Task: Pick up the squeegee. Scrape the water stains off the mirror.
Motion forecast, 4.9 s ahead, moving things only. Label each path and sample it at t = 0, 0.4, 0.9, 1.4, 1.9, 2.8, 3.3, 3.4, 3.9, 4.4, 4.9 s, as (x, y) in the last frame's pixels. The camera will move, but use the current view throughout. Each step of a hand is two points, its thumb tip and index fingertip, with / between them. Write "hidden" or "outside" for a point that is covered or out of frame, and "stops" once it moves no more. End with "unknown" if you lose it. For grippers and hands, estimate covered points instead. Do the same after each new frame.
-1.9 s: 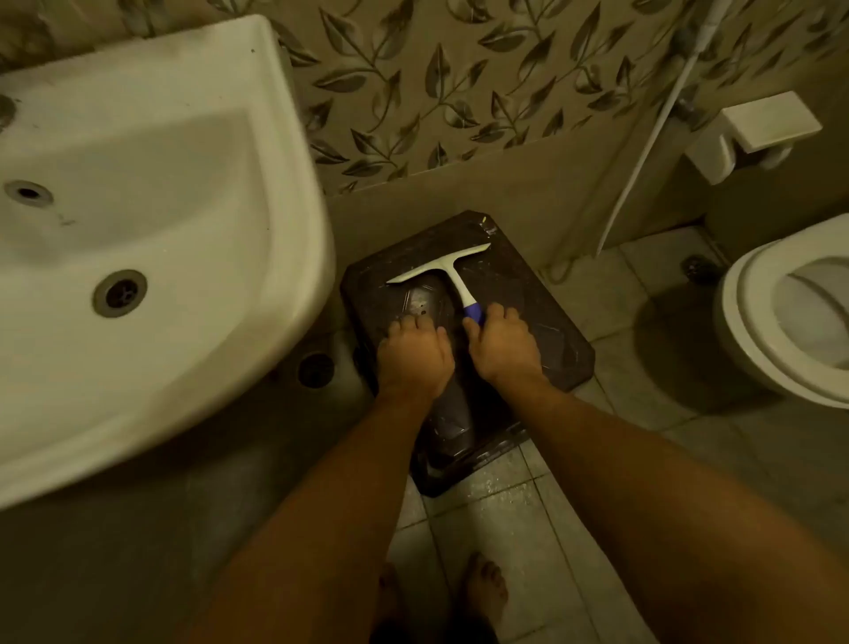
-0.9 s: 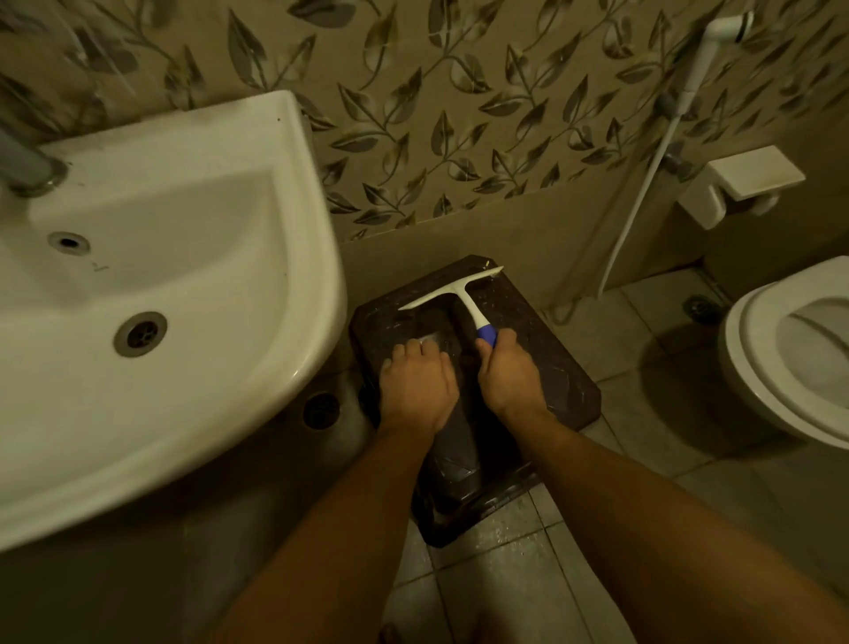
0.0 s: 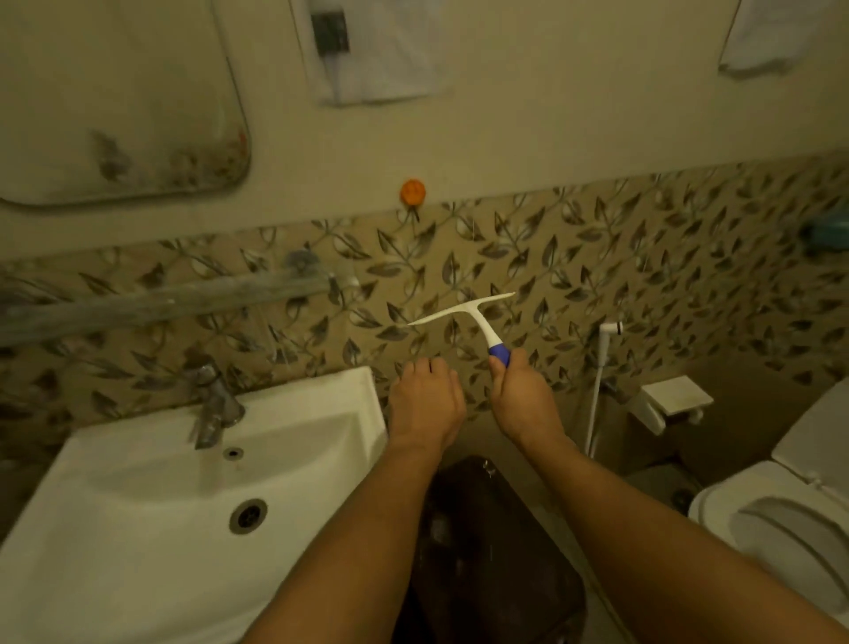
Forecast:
white squeegee with blue handle: (483, 325) (441, 153) outside outside outside outside outside outside outside outside outside
left hand: (450, 370)/(438, 372) (376, 226)/(367, 238) outside outside outside outside outside outside outside outside outside
right hand: (493, 358)/(500, 367) (454, 199)/(464, 222) outside outside outside outside outside outside outside outside outside

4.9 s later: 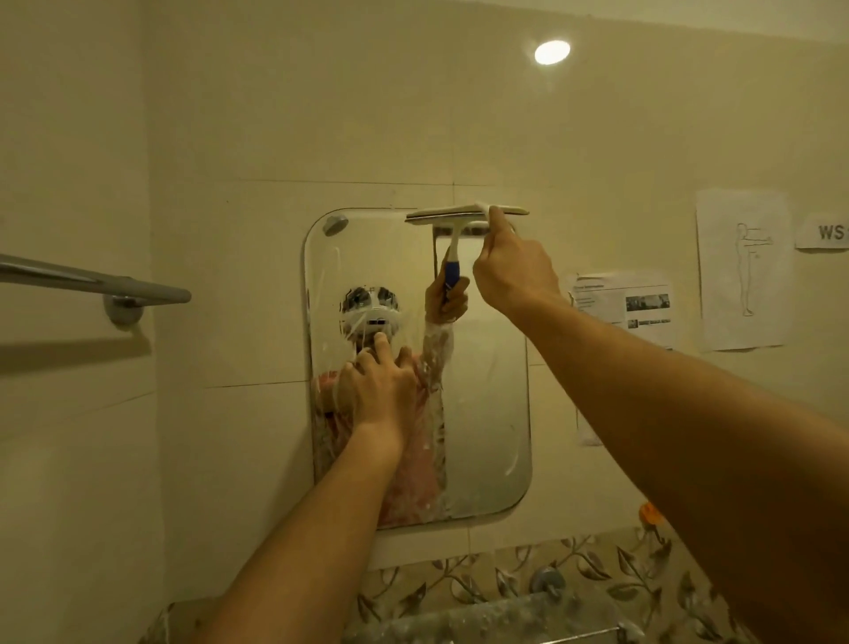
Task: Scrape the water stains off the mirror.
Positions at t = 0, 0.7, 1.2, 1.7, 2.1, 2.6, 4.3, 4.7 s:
white squeegee with blue handle: (491, 220) (491, 305) (500, 337) (438, 218) (424, 237) (419, 330) (357, 327) (360, 364)
left hand: (394, 380)/(397, 346) (395, 392)/(400, 345) (395, 390)/(396, 350) (370, 406)/(358, 358) (358, 408)/(352, 370) (359, 406)/(354, 367) (370, 425)/(339, 363) (353, 449)/(334, 399)
right hand: (493, 244)/(491, 205) (488, 339)/(498, 295) (499, 367)/(507, 321) (438, 261)/(444, 199) (425, 283)/(434, 221) (411, 379)/(430, 320) (347, 380)/(364, 316) (337, 418)/(367, 354)

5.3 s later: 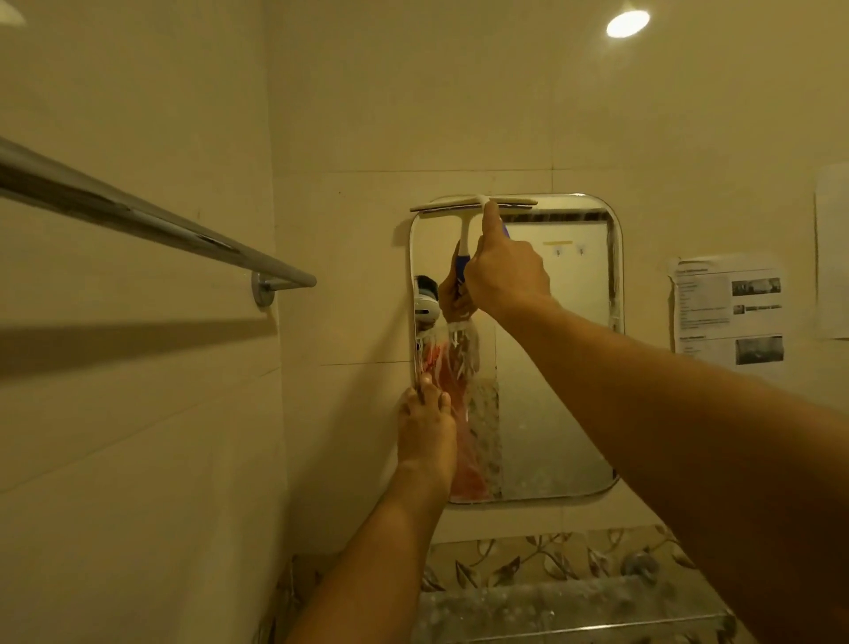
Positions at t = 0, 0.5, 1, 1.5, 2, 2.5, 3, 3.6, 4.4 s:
white squeegee with blue handle: (488, 212) (481, 277) (476, 355) (477, 244) (482, 253) (485, 365) (532, 243) (536, 253) (563, 361)
left hand: (447, 448)/(438, 384) (451, 443)/(439, 385) (459, 420)/(444, 382) (453, 460)/(442, 387) (446, 462)/(441, 391) (458, 443)/(445, 382) (467, 449)/(459, 367) (467, 448)/(465, 376) (468, 450)/(464, 377)
right hand: (484, 263)/(495, 197) (471, 338)/(490, 271) (458, 415)/(486, 354) (474, 294)/(481, 228) (478, 309)/(491, 242) (464, 419)/(496, 361) (525, 272)/(539, 224) (516, 304)/(536, 245) (561, 399)/(571, 347)

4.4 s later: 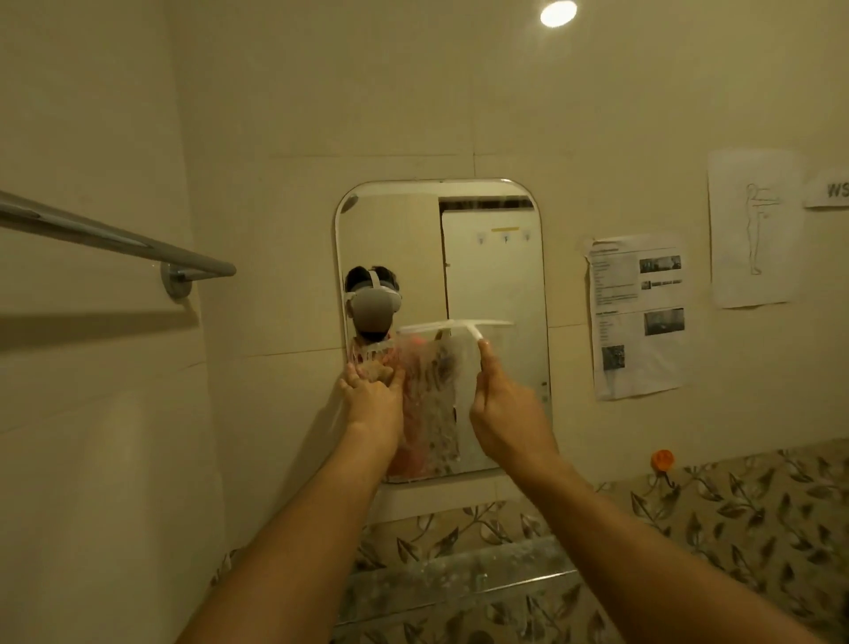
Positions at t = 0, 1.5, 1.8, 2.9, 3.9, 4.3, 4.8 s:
white squeegee with blue handle: (479, 339) (529, 360) (547, 223) (555, 355) (483, 199) (493, 292) (502, 379)
left hand: (401, 431)/(396, 361) (405, 436)/(393, 373) (407, 434)/(393, 365) (411, 434)/(393, 380) (402, 432)/(387, 394) (406, 438)/(392, 365) (406, 441)/(395, 371)
right hand: (477, 375)/(486, 326) (531, 402)/(536, 349) (547, 252)/(545, 208) (554, 393)/(562, 346) (481, 245)/(484, 186) (485, 334)/(499, 282) (497, 430)/(513, 373)

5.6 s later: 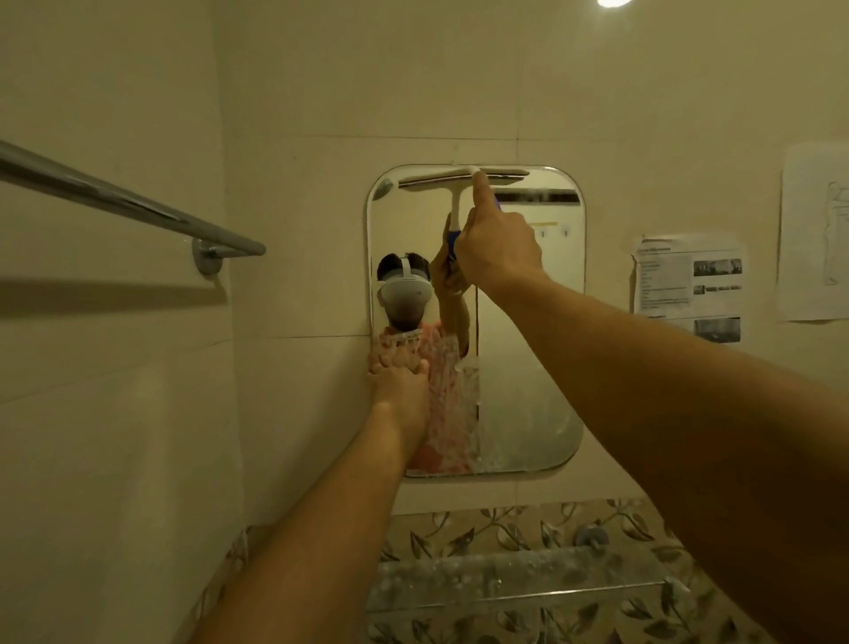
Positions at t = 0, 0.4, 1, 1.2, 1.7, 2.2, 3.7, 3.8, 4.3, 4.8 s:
white squeegee with blue handle: (478, 181) (471, 279) (470, 394) (472, 372) (442, 196) (424, 217) (420, 435) (422, 442) (422, 328) (488, 204)
left hand: (423, 428)/(419, 358) (410, 424)/(421, 357) (417, 482)/(425, 405) (408, 492)/(417, 413) (408, 489)/(412, 411) (406, 490)/(411, 411) (338, 412)/(347, 376) (339, 395)/(347, 349) (348, 323)/(357, 268) (384, 329)/(369, 268)
right hand: (477, 236)/(483, 168) (464, 342)/(483, 274) (462, 458)/(482, 389) (453, 427)/(481, 362) (441, 257)/(453, 184) (418, 280)/(435, 209) (426, 514)/(431, 439) (431, 518)/(435, 443) (427, 380)/(437, 320) (487, 246)/(501, 190)

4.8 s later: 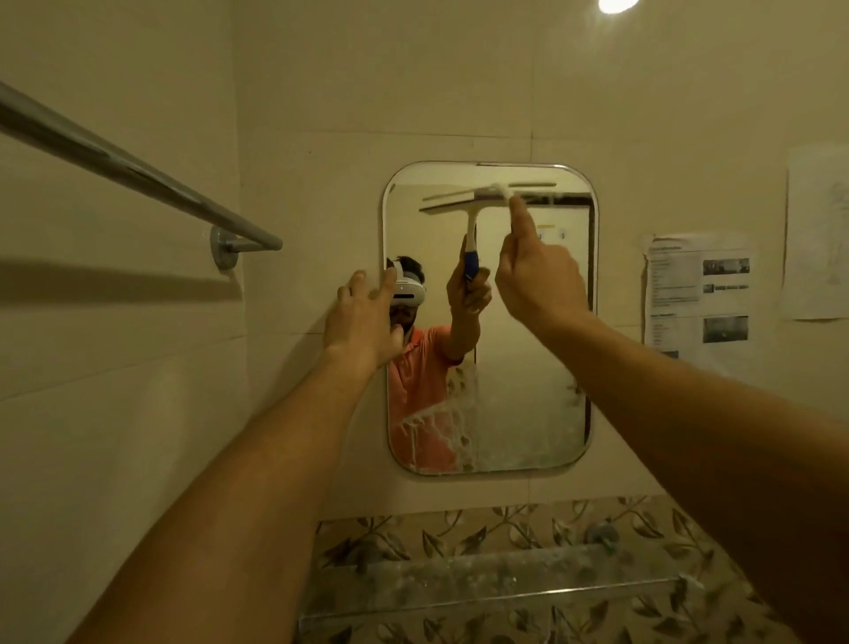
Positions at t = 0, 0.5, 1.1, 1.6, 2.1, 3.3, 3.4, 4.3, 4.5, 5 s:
white squeegee with blue handle: (511, 199) (500, 190) (497, 341) (510, 421) (538, 330) (567, 322) (569, 343) (570, 462) (571, 470) (621, 258)
left hand: (400, 325)/(386, 264) (393, 340)/(387, 271) (394, 339)/(384, 265) (394, 343)/(398, 278) (394, 333)/(399, 278) (404, 339)/(395, 282) (406, 341)/(396, 282) (408, 357)/(399, 286) (400, 350)/(396, 285) (405, 334)/(396, 279)
right hand: (510, 241)/(524, 186) (494, 241)/(504, 177) (498, 402)/(511, 336) (510, 485)/(526, 420) (536, 367)/(549, 318) (564, 360)/(579, 308) (568, 380)/(581, 330) (574, 512)/(584, 450) (574, 517)/(584, 457) (622, 279)/(626, 240)

